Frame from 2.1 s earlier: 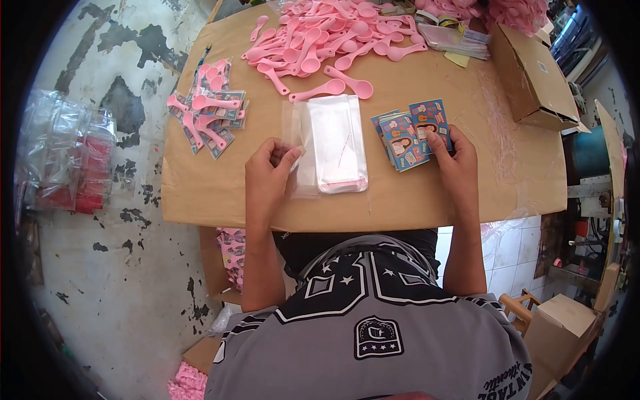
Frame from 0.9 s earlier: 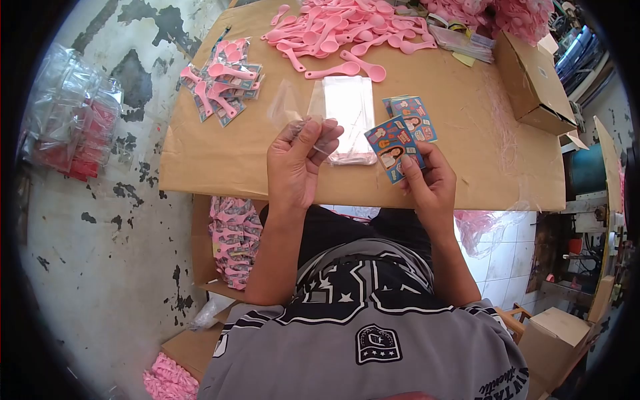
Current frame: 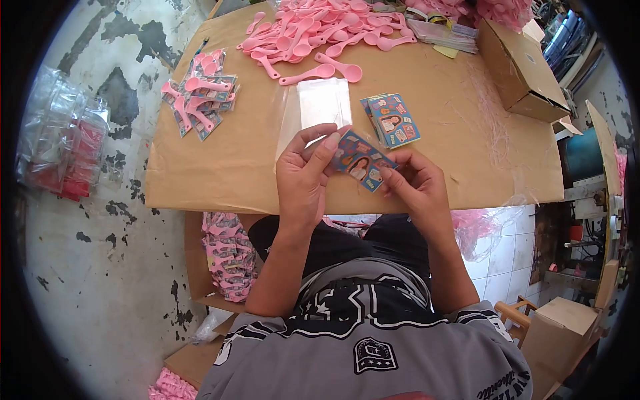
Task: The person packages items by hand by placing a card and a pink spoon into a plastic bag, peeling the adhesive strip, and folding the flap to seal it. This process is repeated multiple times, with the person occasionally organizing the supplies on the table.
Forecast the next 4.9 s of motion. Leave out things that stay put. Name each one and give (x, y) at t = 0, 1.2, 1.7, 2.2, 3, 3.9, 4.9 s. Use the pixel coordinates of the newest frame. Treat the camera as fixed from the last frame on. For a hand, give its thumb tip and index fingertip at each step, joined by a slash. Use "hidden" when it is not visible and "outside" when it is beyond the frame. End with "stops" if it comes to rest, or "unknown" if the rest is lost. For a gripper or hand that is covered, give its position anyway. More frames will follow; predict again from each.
blue illustrated card: (362, 160) (324, 161) (269, 157) (234, 174) (277, 145) (306, 154) (349, 188)
clear plastic bag: (325, 148) (332, 170) (269, 160) (248, 176) (286, 150) (309, 161) (349, 172)
pink plastic spoon: (394, 42) (394, 42) (394, 42) (394, 48) (326, 163) (300, 144) (352, 221)
left hand: (330, 139)/(332, 126) (329, 148)/(321, 110) (253, 137)/(264, 124) (210, 159)/(223, 140) (250, 133)/(270, 107) (287, 133)/(311, 115) (340, 165)/(348, 140)
right hand: (385, 170)/(383, 162) (343, 174)/(363, 176) (343, 175)/(344, 169) (407, 49)/(401, 41) (345, 179)/(337, 164) (329, 178)/(345, 150) (360, 182)/(369, 135)

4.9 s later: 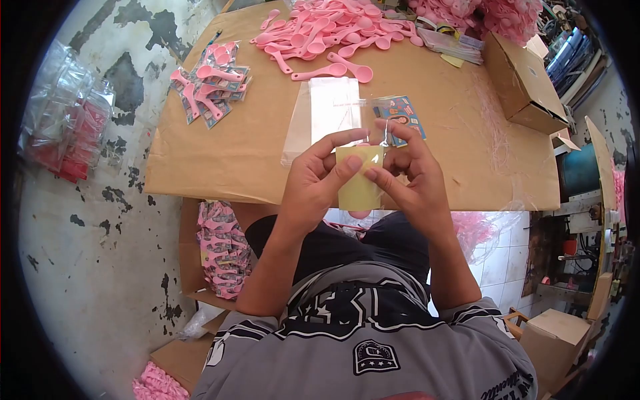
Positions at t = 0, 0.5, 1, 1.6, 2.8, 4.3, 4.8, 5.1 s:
blue illustrated card: (359, 178) (358, 190) (353, 184) (349, 175) (343, 161) (230, 110) stops
clear plastic bag: (360, 163) (358, 180) (353, 181) (349, 173) (345, 161) (229, 109) stops
pink plastic spoon: (360, 211) hidden hidden hidden hidden (221, 109) stops
left hand: (353, 154)/(360, 133) (362, 173)/(352, 124) (355, 169)/(352, 140) (333, 157)/(339, 142) (328, 172)/(331, 147) (471, 214)/(480, 187) (249, 69)/(291, 31) (241, 102)/(252, 88)
right hand: (370, 173)/(381, 130) (373, 135)/(372, 116) (465, 103)/(466, 100) (370, 150)/(363, 141) (377, 176)/(373, 166) (574, 160)/(568, 124) (373, 224)/(381, 185) (424, 187)/(437, 179)

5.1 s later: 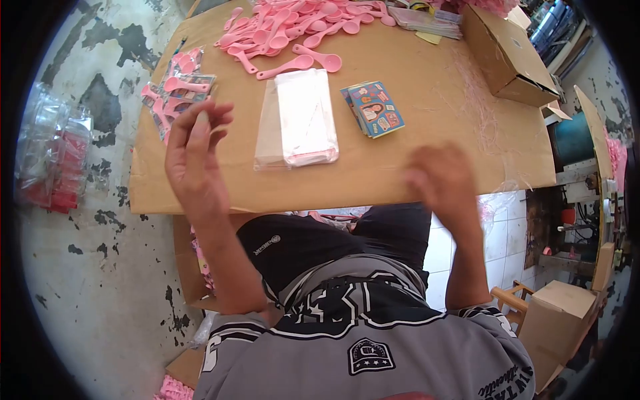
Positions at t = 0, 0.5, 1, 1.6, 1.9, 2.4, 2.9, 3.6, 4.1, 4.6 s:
blue illustrated card: (375, 109) (375, 109) (375, 109) (375, 109) (375, 109) (375, 109) (374, 106) (401, 89) (411, 79) (286, 139)
clear plastic bag: hidden hidden hidden hidden (272, 125) (272, 125) (278, 123) (266, 117) (289, 117) (250, 120)
left hand: (194, 121)/(205, 102) (171, 146)/(229, 99) (193, 157)/(239, 85) (247, 147)/(311, 93) (226, 130)/(247, 102) (246, 127)/(237, 126) (279, 129)/(261, 131) (268, 126)/(258, 123) (267, 121)/(264, 122) (244, 128)/(234, 115)
right hand: (405, 179)/(419, 169) (454, 104)/(457, 93) (281, 256)/(266, 174) (450, 133)/(380, 155) (420, 149)/(425, 132) (485, 121)/(490, 113) (386, 108)/(404, 106) (409, 90)/(406, 99) (421, 86)/(411, 89) (302, 139)/(312, 140)

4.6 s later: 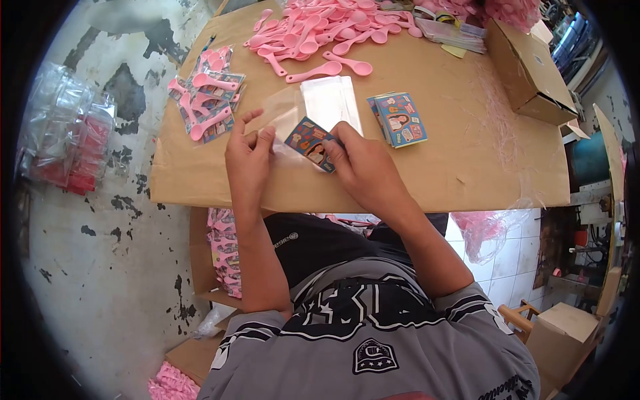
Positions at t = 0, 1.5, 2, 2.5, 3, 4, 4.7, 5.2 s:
blue illustrated card: (313, 143) (340, 129) (344, 130) (352, 144) (320, 155) (256, 177) (241, 153) (258, 146)
clear plastic bag: (280, 122) (327, 121) (343, 130) (359, 154) (326, 168) (253, 188) (240, 160) (258, 154)
pink plastic spoon: (315, 72) (315, 72) (315, 72) (315, 72) (315, 72) (295, 78) (353, 131) (313, 159)
left hand: (272, 129)/(263, 115) (328, 132)/(300, 105) (350, 143)/(311, 111) (319, 128)/(341, 101) (318, 132)/(318, 95) (230, 152)/(248, 132) (210, 137)/(226, 118) (226, 137)/(241, 115)
right hand: (329, 144)/(338, 146) (374, 143)/(377, 136) (369, 134)/(367, 128) (369, 147)/(378, 160) (342, 161)/(364, 169) (296, 79)/(288, 74) (389, 126)/(398, 122) (352, 173)/(350, 163)

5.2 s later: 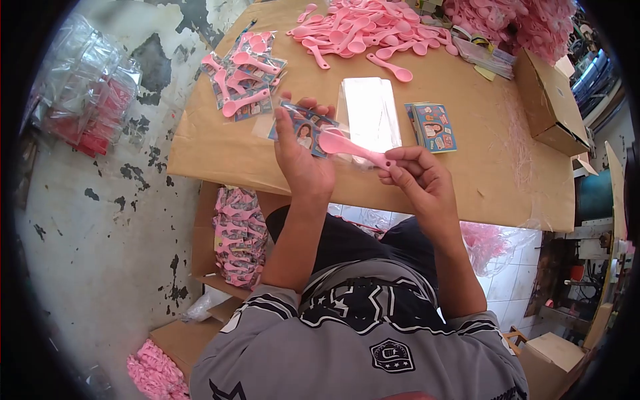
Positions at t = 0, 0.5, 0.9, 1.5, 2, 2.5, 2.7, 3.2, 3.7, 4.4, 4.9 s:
blue illustrated card: (304, 128) (349, 145) (351, 148) (377, 173) (389, 187) (386, 194) (387, 195) (396, 206) (382, 180) (396, 190) (386, 183)
clear plastic bag: (312, 133) (358, 152) (359, 157) (379, 157) (392, 176) (388, 188) (389, 190) (399, 194) (382, 176) (396, 188) (386, 180)
pink plastic spoon: (355, 150) (346, 135) (348, 135) (387, 140) hidden hidden hidden hidden hidden hidden hidden
left hand: (275, 112)/(290, 96) (333, 119)/(355, 105) (337, 110)/(368, 103) (389, 146)/(395, 124) (403, 167)/(397, 123) (399, 175)/(391, 135) (401, 171)/(395, 129) (400, 190)/(398, 149) (384, 158)/(387, 146) (373, 164)/(381, 157) (376, 176)/(378, 142)
right hand: (394, 168)/(392, 159) (382, 167)/(401, 139) (411, 167)/(404, 146) (392, 162)/(406, 119) (415, 136)/(421, 120) (487, 122)/(497, 111) (441, 143)/(444, 126) (424, 142)/(430, 132) (437, 160)/(429, 152) (431, 164)/(421, 163) (420, 160)/(421, 137)

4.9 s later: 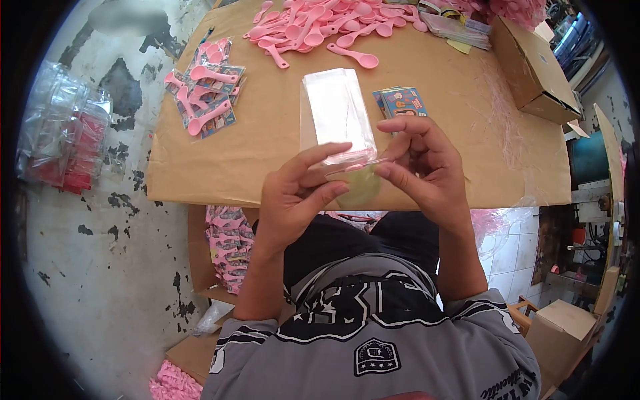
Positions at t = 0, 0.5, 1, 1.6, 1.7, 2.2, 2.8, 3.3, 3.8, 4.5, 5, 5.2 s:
blue illustrated card: (358, 185) (242, 122) stops
clear plastic bag: (358, 181) (239, 123) stops
blue illustrated card: (403, 105) (408, 111) (447, 102) (372, 143) (368, 138) (358, 141) (339, 157) (322, 154) (289, 149) (281, 163) (295, 159) (285, 149)
clear plastic bag: (308, 120) (308, 120) (299, 107) (293, 123) (296, 128) (328, 136) (342, 167) (331, 170) (288, 166) (295, 182) (306, 175) (296, 165)
pink plastic spoon: (355, 56) (355, 56) (355, 56) (355, 56) (355, 56) (355, 56) (355, 56) (355, 56) (355, 56) (333, 50) (392, 65) (401, 56)
left hand: (341, 182)/(339, 145) (289, 134)/(276, 122) (297, 120)/(292, 131) (305, 126)/(306, 112) (312, 128)/(313, 114) (332, 134)/(333, 117) (321, 133)/(306, 88) (313, 133)/(324, 97) (283, 127)/(294, 113) (269, 139)/(284, 128) (285, 134)/(299, 126) (270, 126)/(283, 117)
right hand: (388, 159)/(386, 133) (414, 118)/(429, 117) (453, 102)/(449, 103) (388, 151)/(380, 143) (386, 146)/(378, 140) (388, 153)/(386, 145) (351, 164)/(356, 170) (346, 171)/(359, 178) (326, 182)/(323, 171) (334, 55)/(320, 37) (377, 51)/(378, 44) (406, 30)/(407, 25)

